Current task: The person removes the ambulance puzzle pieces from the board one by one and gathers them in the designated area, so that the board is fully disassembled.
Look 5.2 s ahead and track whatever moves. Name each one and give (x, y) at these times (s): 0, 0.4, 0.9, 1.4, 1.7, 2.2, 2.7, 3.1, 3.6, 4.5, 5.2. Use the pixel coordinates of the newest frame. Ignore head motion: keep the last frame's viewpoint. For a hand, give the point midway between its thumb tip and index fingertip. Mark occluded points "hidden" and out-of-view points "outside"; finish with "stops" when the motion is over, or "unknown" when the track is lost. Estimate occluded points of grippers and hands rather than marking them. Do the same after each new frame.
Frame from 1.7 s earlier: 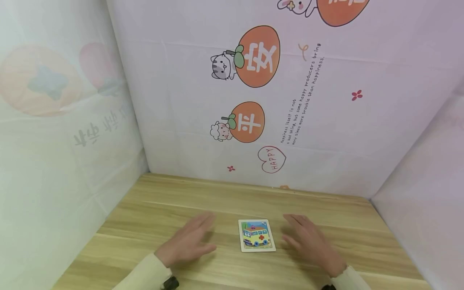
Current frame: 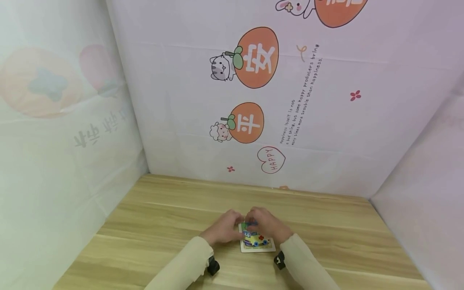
green corner puzzle piece: (244, 226) (244, 226) (244, 226) (243, 226) (244, 225) (250, 216) (274, 208) (280, 216) (280, 219) hidden hidden
right hand: (252, 227) (252, 229) (253, 227) (254, 227) (252, 224) (257, 213) (281, 205) (289, 214) (288, 216) (265, 224) (260, 228)

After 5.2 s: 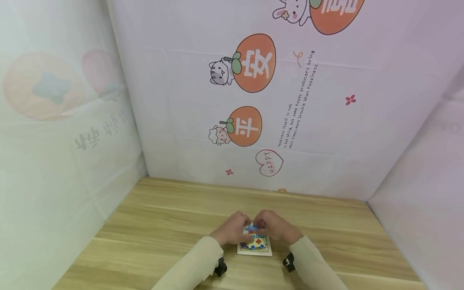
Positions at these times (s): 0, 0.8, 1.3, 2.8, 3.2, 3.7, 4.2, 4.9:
blue and red edge puzzle piece: (252, 229) (251, 228) (251, 228) (300, 222) stops
right hand: (259, 230) (260, 231) (260, 228) (307, 220) (305, 220) (301, 219) (279, 226) (266, 231)

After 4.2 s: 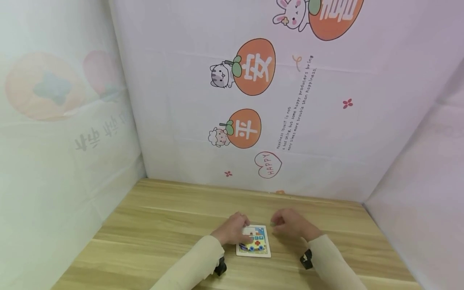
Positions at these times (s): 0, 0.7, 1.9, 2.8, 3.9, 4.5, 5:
light blue corner puzzle piece: (260, 231) (259, 231) (260, 231) (272, 225) (314, 225) stops
right hand: (277, 227) (265, 232) (266, 234) (276, 221) (317, 220) (318, 220) (293, 221)

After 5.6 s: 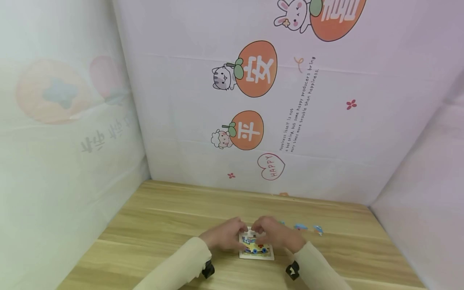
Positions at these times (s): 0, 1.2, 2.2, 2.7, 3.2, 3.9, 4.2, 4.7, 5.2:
ambulance windshield puzzle piece: (247, 240) (246, 240) (247, 240) (256, 235) (285, 236) (286, 241) stops
right hand: (258, 237) (254, 243) (253, 239) (263, 232) (292, 233) (294, 238) (291, 237) (290, 237) (279, 233)

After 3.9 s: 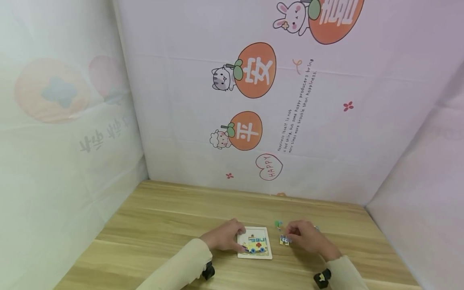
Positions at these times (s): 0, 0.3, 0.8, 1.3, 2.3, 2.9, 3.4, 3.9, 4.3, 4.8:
yellow ambulance center puzzle piece: (252, 242) (252, 242) (252, 242) (252, 242) (252, 242) (253, 241) (253, 241) (254, 240) (261, 238) (286, 234)
right hand: (291, 237) (289, 237) (288, 237) (277, 233) (260, 238) (260, 239) (259, 238) (259, 234) (266, 231) (291, 227)

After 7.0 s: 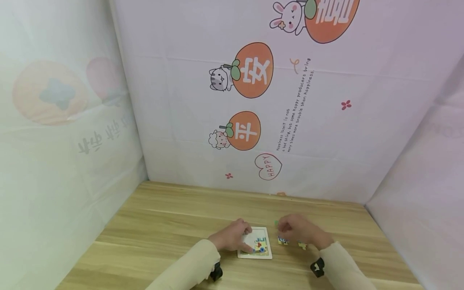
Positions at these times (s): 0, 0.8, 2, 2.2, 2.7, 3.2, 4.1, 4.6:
ambulance rear puzzle piece with red mark: (261, 242) (261, 241) (260, 241) (258, 241) (259, 240) (271, 239) (316, 238) (322, 243)
left hand: (257, 242) (257, 242) (267, 244) stops
right hand: (283, 235) (268, 241) (267, 240) (265, 238) (266, 237) (275, 233) (321, 234) (328, 239)

